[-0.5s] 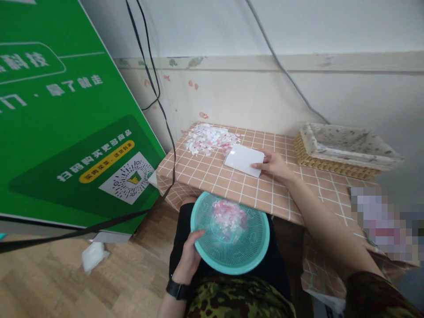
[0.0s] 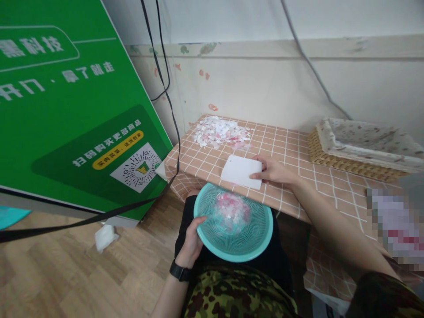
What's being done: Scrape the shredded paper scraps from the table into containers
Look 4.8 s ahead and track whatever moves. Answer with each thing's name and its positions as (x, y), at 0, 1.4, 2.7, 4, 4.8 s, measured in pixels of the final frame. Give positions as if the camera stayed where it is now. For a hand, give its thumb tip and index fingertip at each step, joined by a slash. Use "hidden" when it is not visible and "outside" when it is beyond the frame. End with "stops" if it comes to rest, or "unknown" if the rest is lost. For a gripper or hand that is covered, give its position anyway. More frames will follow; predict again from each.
white plastic scraper card: (241, 171) (264, 148) (253, 154) (240, 168) (259, 151)
teal plastic colander: (233, 222) (232, 223) (232, 223) (230, 222) (221, 220)
left hand: (205, 216)/(210, 214) (206, 219)/(210, 215) (204, 218)/(209, 215) (201, 219)/(205, 213) (194, 219)/(199, 214)
right hand: (251, 177)/(249, 167) (273, 148)/(275, 138) (264, 155)/(262, 144) (253, 170)/(247, 158) (268, 151)/(269, 141)

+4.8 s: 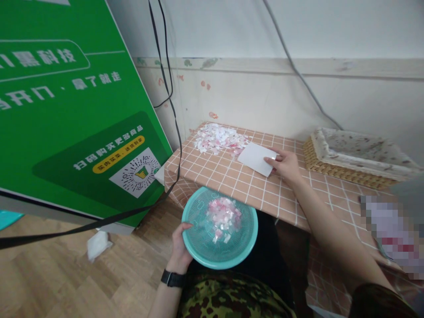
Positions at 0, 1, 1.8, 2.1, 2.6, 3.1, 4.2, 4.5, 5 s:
white plastic scraper card: (257, 158) (237, 154) (243, 163) (240, 167) (241, 164) (237, 175) (238, 160) (236, 157) (227, 179)
right hand: (265, 158)/(267, 148) (245, 155)/(247, 146) (252, 164)/(253, 154) (249, 167)/(248, 158) (250, 164)/(249, 154) (246, 172)/(240, 163) (246, 162)/(246, 152) (243, 159)/(245, 150) (239, 177)/(234, 169)

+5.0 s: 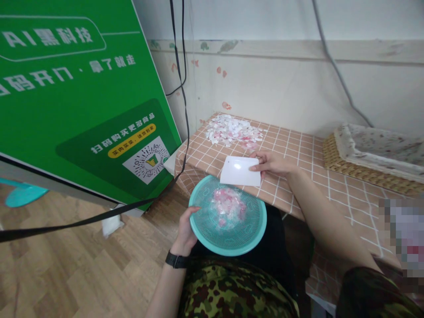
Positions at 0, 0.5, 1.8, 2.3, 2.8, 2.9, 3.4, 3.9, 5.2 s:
white plastic scraper card: (240, 171) (286, 139) (259, 147) (255, 152) (259, 155) (261, 157) (258, 167) (258, 170) (247, 158)
right hand: (253, 170)/(248, 162) (300, 137)/(302, 134) (269, 145)/(269, 141) (266, 148)/(265, 143) (268, 153)/(269, 150) (270, 155)/(270, 151) (269, 163)/(264, 157) (269, 169)/(263, 163) (257, 157)/(256, 152)

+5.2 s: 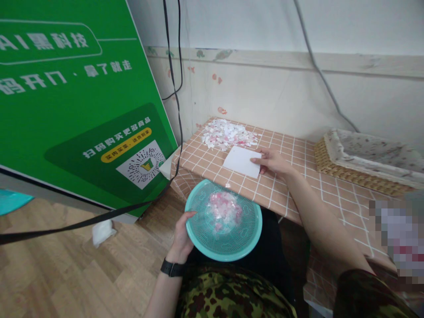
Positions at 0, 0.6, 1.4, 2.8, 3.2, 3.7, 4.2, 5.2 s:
white plastic scraper card: (242, 162) (255, 148) (252, 152) (249, 161) (245, 161) (244, 164) (246, 169) (244, 170)
right hand: (252, 161)/(251, 156) (264, 147)/(265, 143) (260, 150)/(261, 145) (257, 159)/(255, 156) (254, 158)/(253, 153) (253, 160)/(250, 156) (255, 165)/(253, 160) (255, 169)/(253, 164)

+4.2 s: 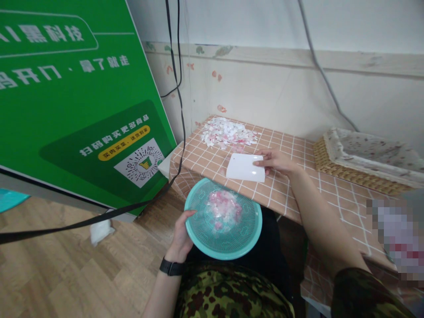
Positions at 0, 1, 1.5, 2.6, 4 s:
white plastic scraper card: (246, 168) (244, 169) (240, 162) (240, 160) (257, 152)
right hand: (255, 164)/(253, 159) (255, 168)/(254, 163) (250, 162)/(252, 157) (250, 158)/(249, 153) (266, 147)/(268, 148)

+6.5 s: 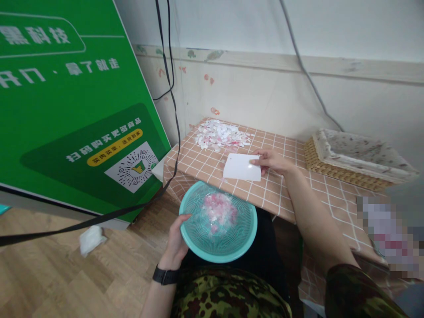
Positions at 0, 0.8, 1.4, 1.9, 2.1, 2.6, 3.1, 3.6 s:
white plastic scraper card: (242, 167) (254, 155) (252, 160) (243, 163) (241, 161) stops
right hand: (252, 163)/(250, 159) (264, 154)/(267, 152) (261, 159)/(265, 156) (253, 162)/(258, 158) (248, 161)/(253, 157) (250, 154)/(251, 152) (249, 155)/(250, 152) (248, 156)/(248, 154)

